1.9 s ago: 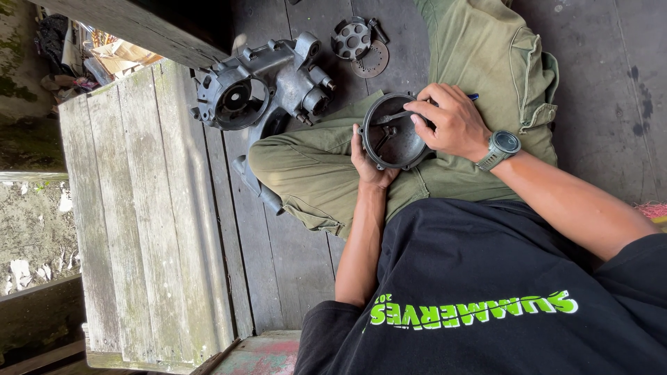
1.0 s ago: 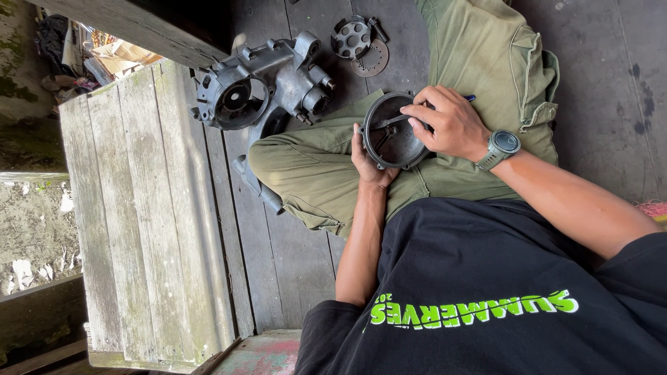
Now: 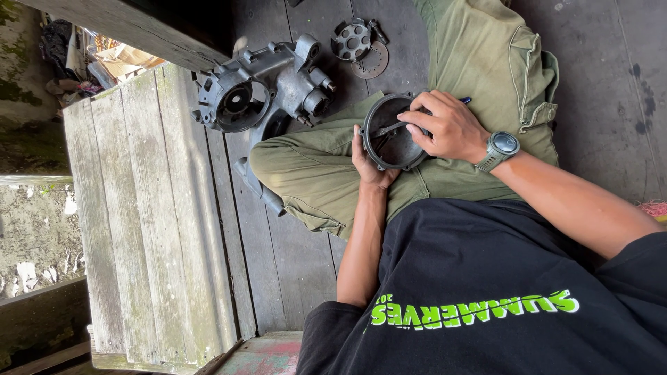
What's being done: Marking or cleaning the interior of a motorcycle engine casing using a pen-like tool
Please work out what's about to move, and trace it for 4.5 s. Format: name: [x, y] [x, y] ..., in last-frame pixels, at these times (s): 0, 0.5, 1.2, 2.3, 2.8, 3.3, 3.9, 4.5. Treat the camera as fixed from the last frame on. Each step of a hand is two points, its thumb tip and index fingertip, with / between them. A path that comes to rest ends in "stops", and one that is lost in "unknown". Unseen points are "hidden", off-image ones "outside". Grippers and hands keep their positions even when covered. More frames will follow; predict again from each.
right hand: [408, 123]/[404, 120] [412, 118]/[408, 113] [409, 122]/[406, 119] [415, 114]/[412, 109] [416, 114]/[413, 109] [414, 115]/[412, 111] [411, 123]/[408, 119] [408, 125]/[406, 122]

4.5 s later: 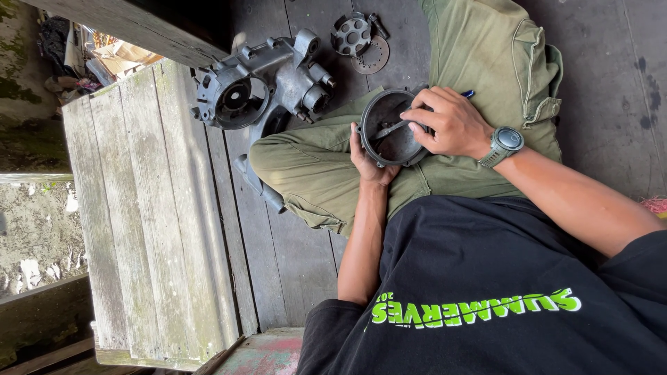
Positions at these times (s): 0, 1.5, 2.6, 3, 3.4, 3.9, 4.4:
right hand: [409, 122]/[407, 118] [412, 118]/[411, 115] [419, 109]/[416, 105] [417, 111]/[414, 108] [415, 112]/[412, 108] [417, 110]/[413, 106] [413, 114]/[412, 111]

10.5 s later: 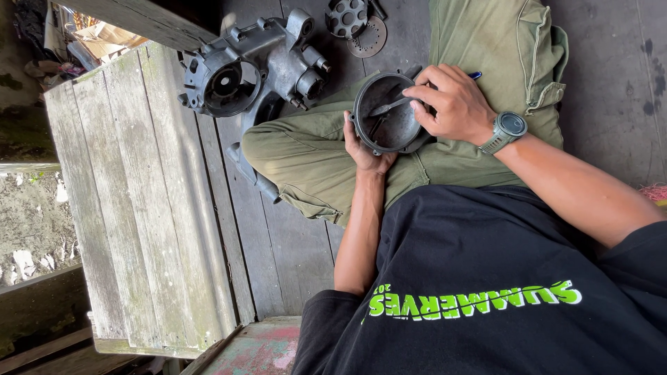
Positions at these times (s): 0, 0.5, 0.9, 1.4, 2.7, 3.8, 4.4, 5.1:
toothbrush with blue-tipped handle: [412, 99] [412, 98] [411, 99] [411, 101] [410, 107] [410, 105] [409, 110] [409, 113]
right hand: [414, 99]/[407, 93] [414, 98]/[407, 92] [414, 100]/[406, 94] [414, 101]/[406, 95] [410, 107]/[402, 101] [411, 105]/[405, 99] [409, 112]/[401, 106] [407, 116]/[400, 109]

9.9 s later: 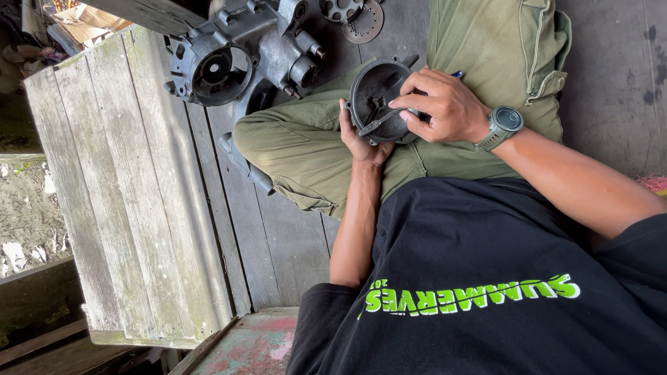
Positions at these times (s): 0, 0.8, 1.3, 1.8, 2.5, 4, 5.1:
right hand: [401, 109]/[393, 103] [403, 107]/[395, 99] [405, 105]/[396, 98] [403, 106]/[394, 99] [408, 98]/[398, 92] [411, 96]/[402, 90] [406, 103]/[398, 97]

